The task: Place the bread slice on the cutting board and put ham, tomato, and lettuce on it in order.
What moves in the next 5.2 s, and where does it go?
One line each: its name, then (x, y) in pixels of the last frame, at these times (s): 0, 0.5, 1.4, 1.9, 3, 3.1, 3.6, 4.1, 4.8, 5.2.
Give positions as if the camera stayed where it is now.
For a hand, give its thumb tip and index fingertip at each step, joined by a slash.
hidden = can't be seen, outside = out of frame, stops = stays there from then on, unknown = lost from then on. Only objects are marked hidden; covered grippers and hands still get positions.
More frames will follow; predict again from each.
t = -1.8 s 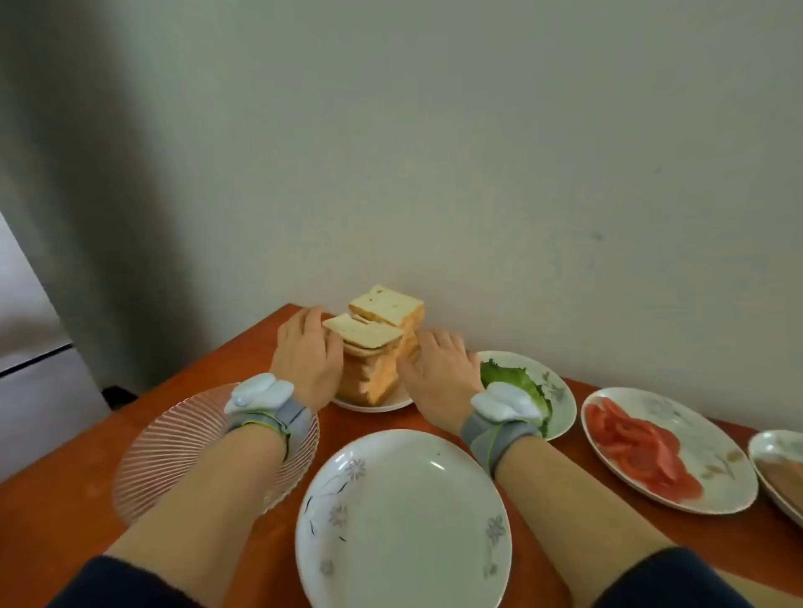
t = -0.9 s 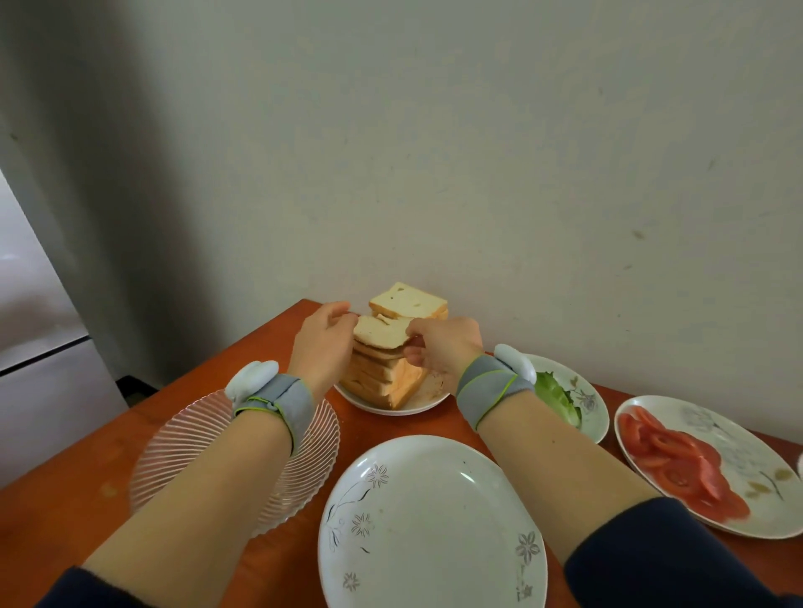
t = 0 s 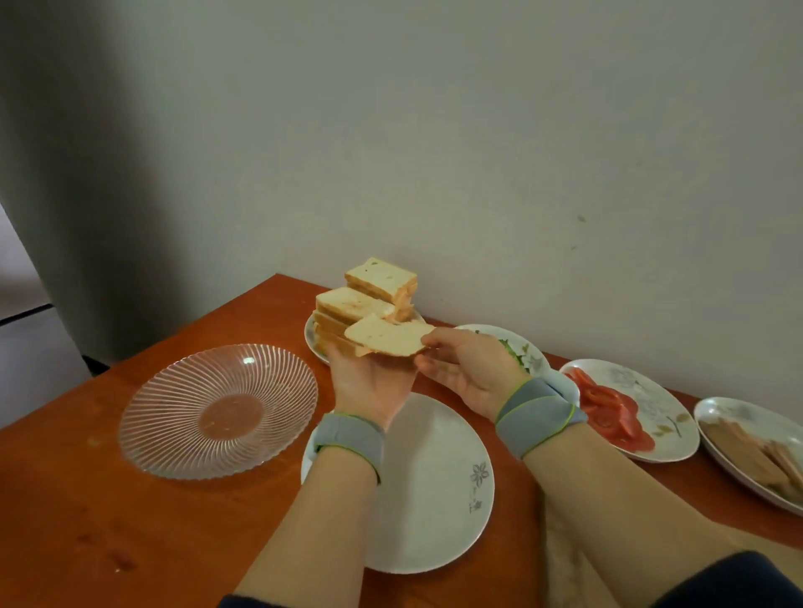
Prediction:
torn white bread slice: (390, 335) (468, 380) outside outside outside stops
pink ham strip: hidden hidden hidden hidden hidden hidden (765, 459) outside (740, 593) (735, 592)
pink ham strip: hidden hidden hidden hidden outside outside outside outside (795, 541) (796, 544)
left hand: (347, 307)/(392, 295) (408, 340)/(473, 338) (676, 532)/(663, 541) outside/(727, 560) (787, 468)/(764, 466) (789, 466)/(763, 462) (769, 463)/(758, 479) (785, 457)/outside (706, 556)/(669, 574) (698, 549)/(666, 569)
right hand: (419, 342)/(419, 339) (502, 402)/(498, 400) outside outside outside outside outside outside outside/(794, 551) outside/(797, 559)

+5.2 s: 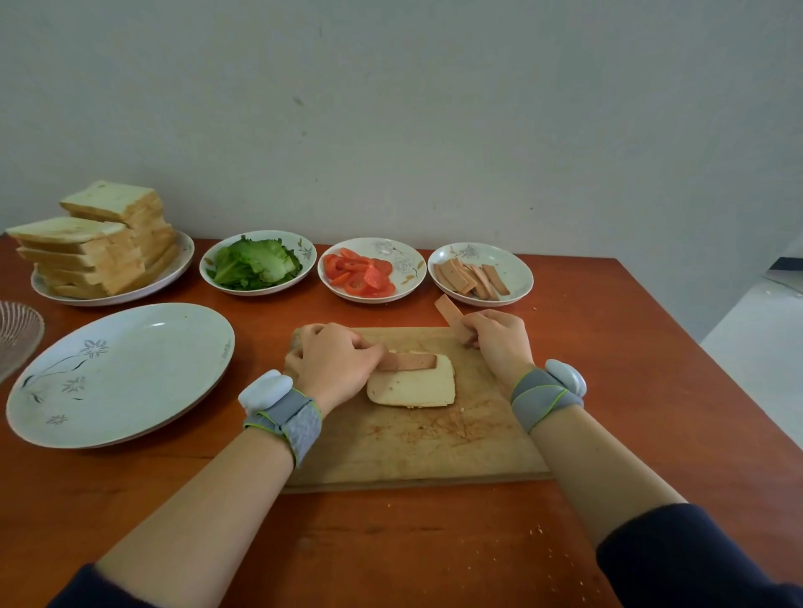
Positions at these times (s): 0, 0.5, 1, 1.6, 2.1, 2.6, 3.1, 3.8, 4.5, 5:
pink ham strip: (454, 318) (449, 323) (412, 382) (413, 387) stops
tomato slice: hidden hidden hidden hidden hidden hidden (344, 264) (394, 348) (395, 375) (395, 376)
tomato slice: hidden hidden hidden hidden hidden hidden (371, 262) (427, 351) (425, 374) (421, 372)
left hand: (383, 342)/(371, 365) (392, 353)/(382, 360) (356, 343)/(371, 340) (376, 349)/(382, 347) (381, 350)/(382, 349) (338, 272)/(338, 268) (340, 266)/(345, 268) (393, 339)/(403, 337) (399, 352)/(402, 353) (403, 371)/(400, 364)
right hand: (468, 322)/(457, 329) (461, 325)/(451, 331) (420, 373)/(414, 372) (422, 378)/(417, 376) (414, 364)/(414, 362) (370, 283)/(379, 284) (379, 267)/(375, 276) (430, 343)/(423, 338) (419, 367)/(416, 355) (410, 378)/(409, 362)

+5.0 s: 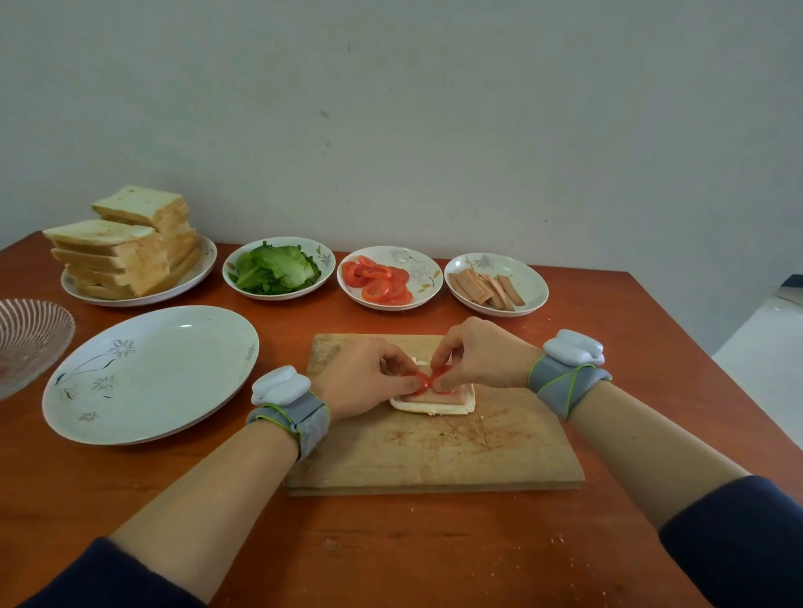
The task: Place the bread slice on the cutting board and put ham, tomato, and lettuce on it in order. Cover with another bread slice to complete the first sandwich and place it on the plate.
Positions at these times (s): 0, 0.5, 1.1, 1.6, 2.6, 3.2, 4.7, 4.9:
green lettuce leaf: (286, 266) (286, 266) (283, 259) (281, 249) (433, 359) (430, 381) hidden hidden
left hand: (425, 378)/(421, 371) (382, 340)/(383, 339) (258, 258)/(271, 247) (266, 247)/(273, 246) (418, 350)/(410, 331) (412, 367)/(402, 362) (48, 225)/(45, 213) (59, 225)/(43, 205)
right hand: (431, 385)/(429, 369) (406, 345)/(402, 337) (293, 270)/(304, 262) (302, 260)/(296, 250) (457, 352)/(455, 346) (450, 372)/(462, 360) (118, 239)/(130, 225) (128, 232)/(131, 222)

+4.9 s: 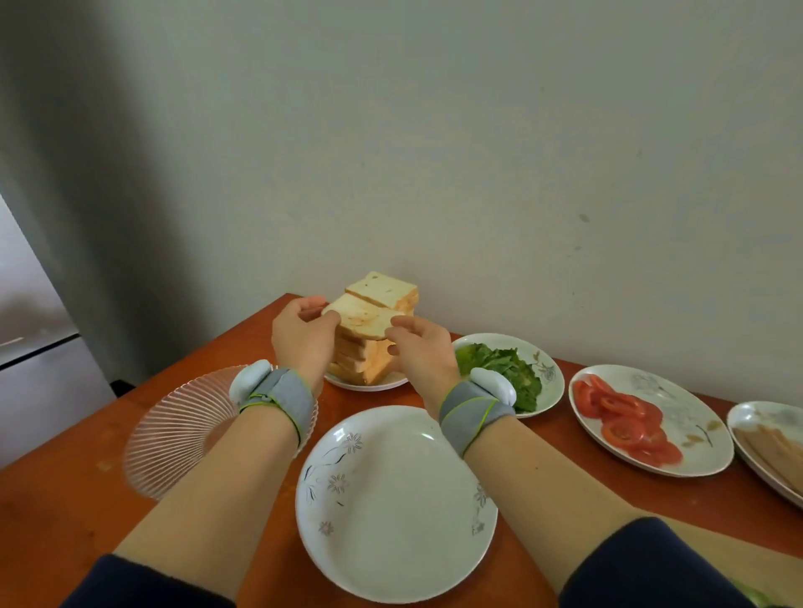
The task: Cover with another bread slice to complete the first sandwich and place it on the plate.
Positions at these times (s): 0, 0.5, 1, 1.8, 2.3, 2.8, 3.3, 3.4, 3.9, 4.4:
bread slice with brown crust side: (364, 316) (538, 441) (763, 530) outside outside outside outside outside outside outside
left hand: (335, 316)/(327, 297) (496, 451)/(490, 416) (682, 512)/(696, 512) outside/(709, 576) (712, 579)/(688, 580) outside/(700, 601) outside/(683, 584) (688, 568)/(679, 574) (726, 463)/(768, 544) (770, 480)/(763, 563)
right hand: (388, 332)/(388, 319) (580, 489)/(577, 478) outside outside outside outside outside outside outside outside

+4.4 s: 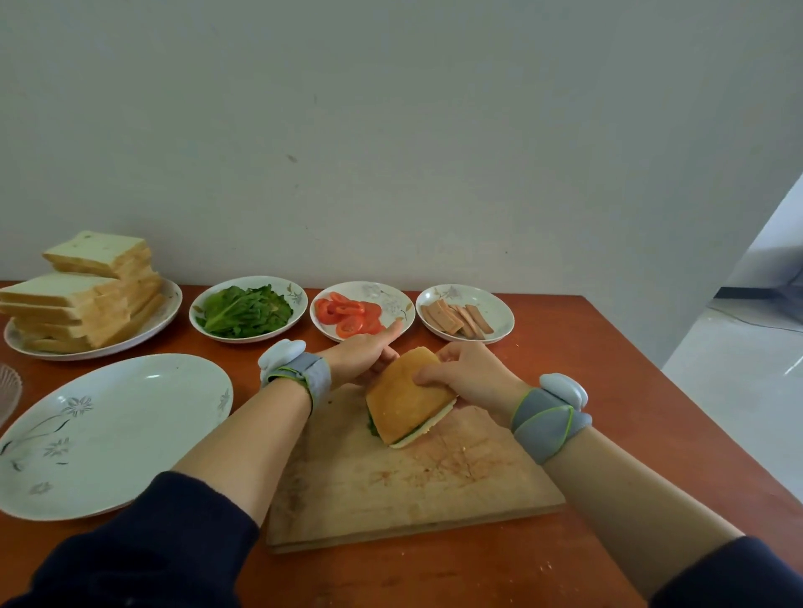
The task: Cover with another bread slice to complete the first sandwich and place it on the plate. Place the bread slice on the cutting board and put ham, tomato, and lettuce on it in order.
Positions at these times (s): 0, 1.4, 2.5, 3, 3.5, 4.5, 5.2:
torn white bread slice: (423, 429) outside outside outside outside hidden outside
green lettuce leaf: (374, 426) outside hidden hidden hidden hidden hidden
bread slice with brown crust side: (409, 395) outside outside outside outside hidden outside
white bread slice: (56, 288) (56, 288) (56, 288) (56, 288) (56, 288) (54, 281) (333, 380)
left hand: (402, 320)/(410, 373) outside outside outside outside (6, 271)/(13, 264) (310, 388)/(301, 356)
right hand: (410, 371)/(422, 370) outside outside outside outside (87, 292)/(82, 283) (357, 380)/(366, 367)

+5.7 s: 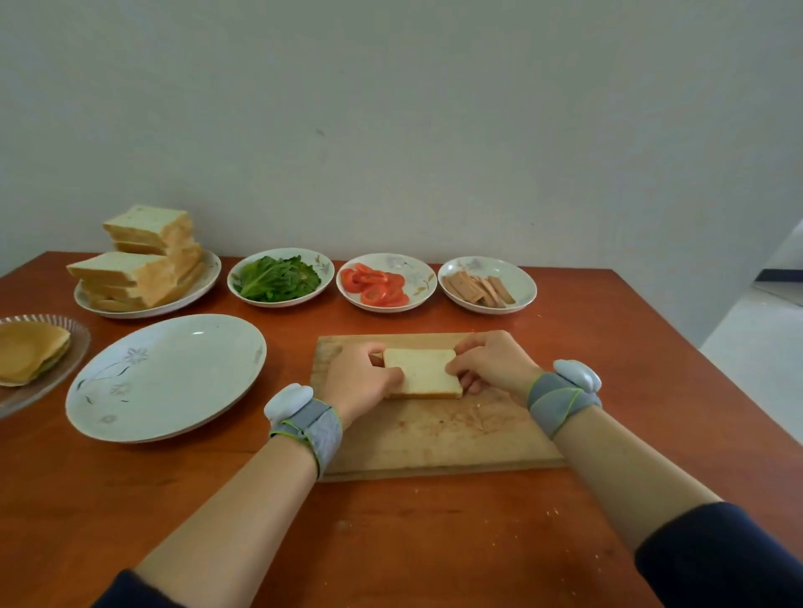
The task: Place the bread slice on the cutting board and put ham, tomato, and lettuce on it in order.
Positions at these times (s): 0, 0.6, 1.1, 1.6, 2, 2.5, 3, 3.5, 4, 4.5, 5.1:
pink ham strip: hidden hidden (475, 281) (473, 281) (447, 295) (428, 356) (428, 358) (417, 358) stops
pink ham strip: hidden hidden (490, 286) (499, 278) (486, 298) (468, 336) (465, 337) (422, 374) stops
left hand: (403, 372)/(398, 349) (450, 308)/(451, 299) (482, 282)/(472, 287) (467, 267)/(466, 270) (434, 279)/(443, 275) (401, 340)/(411, 344) (413, 351)/(412, 346) (384, 347)/(397, 344) (395, 349)/(400, 349) (389, 325)/(393, 330) (351, 262)/(352, 265)
right hand: (446, 370)/(452, 358) (500, 297)/(498, 299) (488, 280)/(491, 289) (499, 263)/(501, 282) (493, 301)/(488, 306) (478, 329)/(467, 328) (474, 331)/(462, 327) (426, 366)/(415, 364) (422, 370)/(416, 367) (415, 318)/(416, 321) (379, 271)/(376, 271)

